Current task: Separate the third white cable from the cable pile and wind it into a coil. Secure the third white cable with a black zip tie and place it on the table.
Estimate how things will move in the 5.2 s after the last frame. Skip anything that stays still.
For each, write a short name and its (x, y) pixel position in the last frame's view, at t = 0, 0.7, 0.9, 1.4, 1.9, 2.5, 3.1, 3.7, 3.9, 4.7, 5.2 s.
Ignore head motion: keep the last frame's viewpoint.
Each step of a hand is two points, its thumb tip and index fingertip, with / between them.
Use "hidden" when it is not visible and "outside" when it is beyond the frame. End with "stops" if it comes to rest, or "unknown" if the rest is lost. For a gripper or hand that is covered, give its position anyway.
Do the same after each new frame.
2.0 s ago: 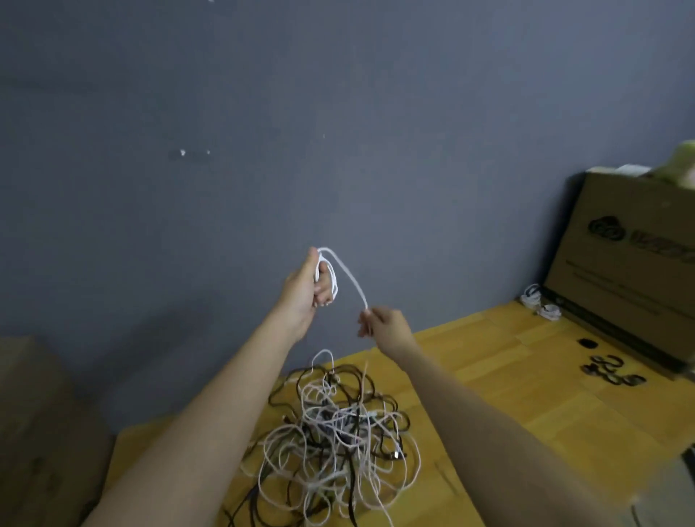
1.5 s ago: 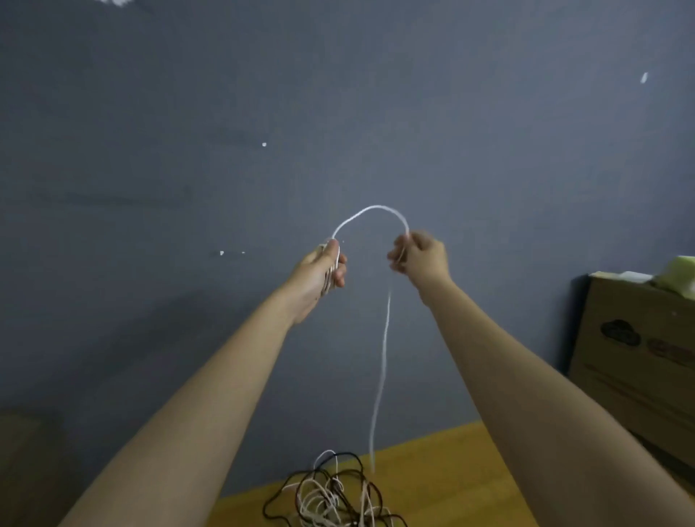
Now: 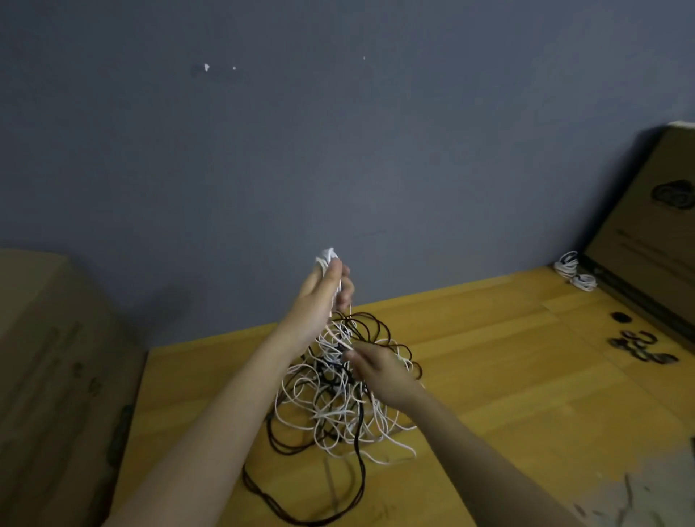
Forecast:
white cable: (329, 269) (356, 362) (346, 272) (368, 121) (364, 229) (337, 274) (362, 354) (388, 380) (398, 380) (481, 389) (636, 377)
left hand: (338, 255)/(347, 279) (367, 362)/(355, 387) (356, 271)/(348, 296) (379, 117)/(372, 151) (370, 221)/(366, 249) (352, 270)/(358, 291) (362, 308)/(370, 368) (393, 332)/(389, 386) (398, 333)/(388, 377) (483, 350)/(482, 368) (617, 352)/(620, 370)
right hand: (347, 351)/(349, 370) (372, 364)/(382, 381) (396, 241)/(384, 253) (442, 54)/(422, 52) (415, 232)/(406, 245) (356, 355)/(354, 352) (382, 335)/(376, 340) (403, 361)/(396, 368) (412, 349)/(406, 356) (487, 368)/(480, 371) (642, 361)/(633, 367)

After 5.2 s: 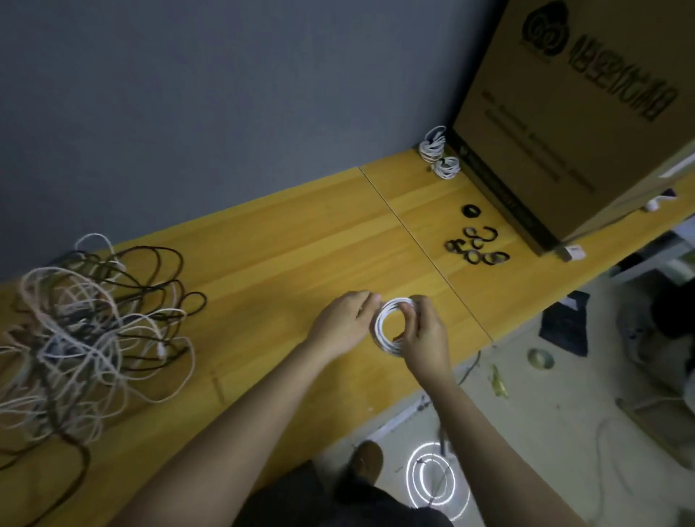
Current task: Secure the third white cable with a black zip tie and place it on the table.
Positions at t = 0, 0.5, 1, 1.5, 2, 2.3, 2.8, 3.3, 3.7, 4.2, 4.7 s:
white cable: (395, 325) (493, 242) (504, 222) (509, 209) (502, 183) (495, 189) (477, 209) (473, 220) (466, 218) (464, 212) (469, 214)
black cable tie: (469, 231) (469, 231) (469, 231) (469, 231) (474, 185) (465, 177) (465, 199) (461, 209) (455, 206) (455, 200) (457, 197)
left hand: (377, 296)/(376, 319) (420, 227)/(418, 234) (430, 238)/(438, 209) (465, 222)/(458, 224) (473, 187)/(476, 188) (465, 181)/(465, 185) (454, 193)/(452, 201) (457, 208)/(451, 205) (451, 204)/(453, 199) (444, 198)/(447, 194) (450, 203)/(448, 197)
right hand: (405, 305)/(399, 310) (500, 230)/(494, 237) (502, 214)/(498, 217) (504, 203)/(498, 207) (495, 176)/(489, 182) (482, 180)/(475, 191) (461, 195)/(454, 203) (458, 202)/(440, 195) (456, 225)/(453, 218) (458, 209)/(451, 206) (461, 209)/(454, 210)

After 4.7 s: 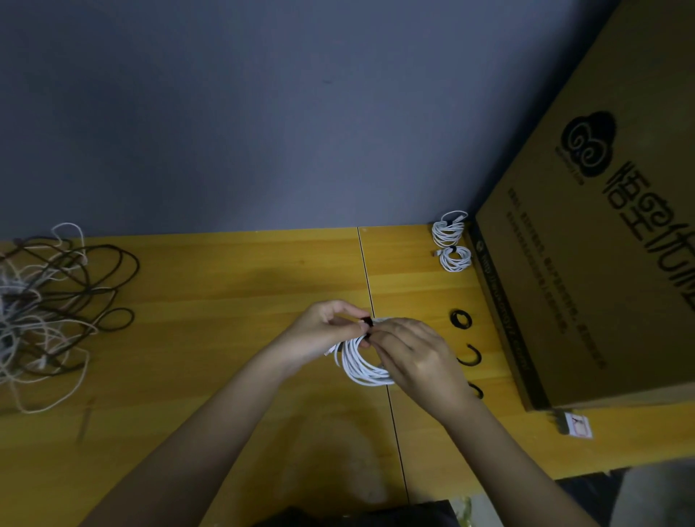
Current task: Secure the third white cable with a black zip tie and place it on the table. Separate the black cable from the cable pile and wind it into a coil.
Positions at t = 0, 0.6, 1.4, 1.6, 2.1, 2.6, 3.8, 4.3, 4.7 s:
white cable: (367, 354) (373, 361) (418, 274) (416, 259) (413, 239) stops
black cable tie: (367, 324) (371, 331) (417, 252) (413, 241) (413, 225) (412, 224) hidden hidden hidden
left hand: (369, 324)/(373, 316) (367, 336)/(374, 328) (412, 258)/(415, 254) (408, 243)/(408, 245) (407, 241)/(402, 236) (354, 240)/(349, 237) outside outside outside
right hand: (375, 339)/(371, 335) (369, 336)/(387, 320) (426, 264)/(426, 254) (423, 249)/(421, 242) (417, 236)/(418, 232) (395, 252)/(397, 251) outside outside/(6, 270) outside

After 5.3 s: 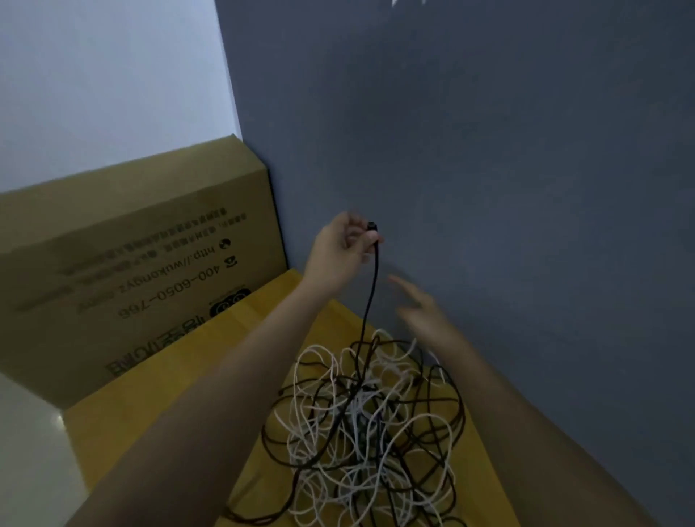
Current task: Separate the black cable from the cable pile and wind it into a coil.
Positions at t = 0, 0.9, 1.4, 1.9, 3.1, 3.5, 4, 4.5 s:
black cable: (374, 272) outside (421, 148) (351, 181) (299, 383) (267, 365) (280, 334) (307, 325)
left hand: (370, 231)/(365, 228) outside (347, 138)/(359, 173) (273, 205)/(295, 202) (245, 380)/(235, 410) (230, 326)/(204, 363) (255, 267)/(244, 284) (266, 298)/(247, 334)
right hand: (391, 312)/(378, 287) outside (442, 264)/(417, 289) (434, 310)/(438, 314) (323, 360)/(334, 361) (277, 372)/(273, 390) (267, 407)/(286, 395) (306, 322)/(329, 338)

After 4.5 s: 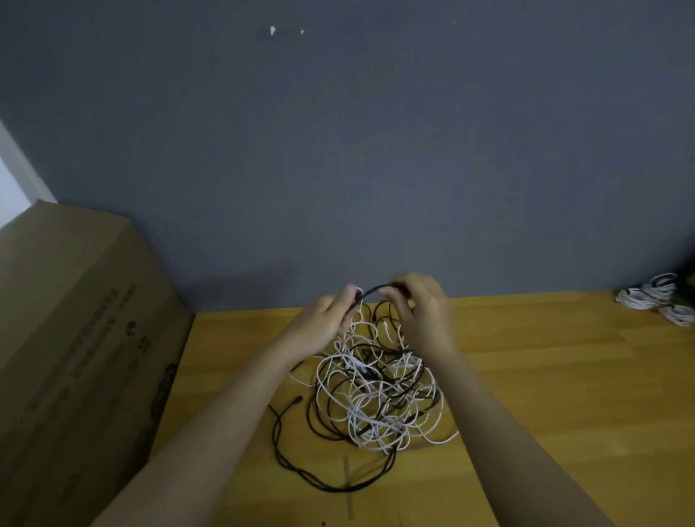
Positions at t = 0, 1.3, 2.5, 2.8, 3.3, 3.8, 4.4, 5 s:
black cable: (367, 293) (362, 139) (341, 328) (333, 314) (367, 373) (391, 136) outside (342, 183)
left hand: (360, 283)/(353, 322) (347, 122)/(349, 158) (324, 299)/(330, 336) (359, 310)/(362, 322) (381, 388)/(354, 395) (411, 122)/(413, 154) outside/(360, 14) (347, 158)/(335, 188)
right hand: (382, 285)/(389, 289) (442, 167)/(429, 178) (380, 361)/(371, 355) (338, 384)/(341, 382) (391, 382)/(392, 380) (404, 263)/(402, 274) outside (438, 166)/(425, 155)

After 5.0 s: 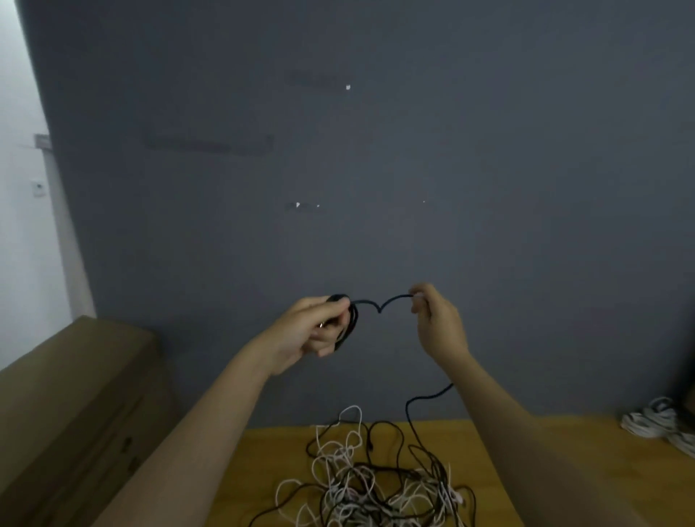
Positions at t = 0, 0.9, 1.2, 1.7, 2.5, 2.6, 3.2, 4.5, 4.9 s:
black cable: (345, 315) (343, 388) (341, 439) (366, 514) (338, 475) (348, 496) outside outside outside
left hand: (351, 302)/(341, 323) (342, 366)/(348, 391) (362, 438)/(366, 460) outside (358, 487)/(353, 513) (368, 513)/outside outside outside outside
right hand: (420, 300)/(410, 291) (392, 447)/(375, 437) outside (422, 521)/(423, 516) (361, 516)/(352, 517) (373, 519)/(363, 514) outside (459, 494)/(440, 504) outside

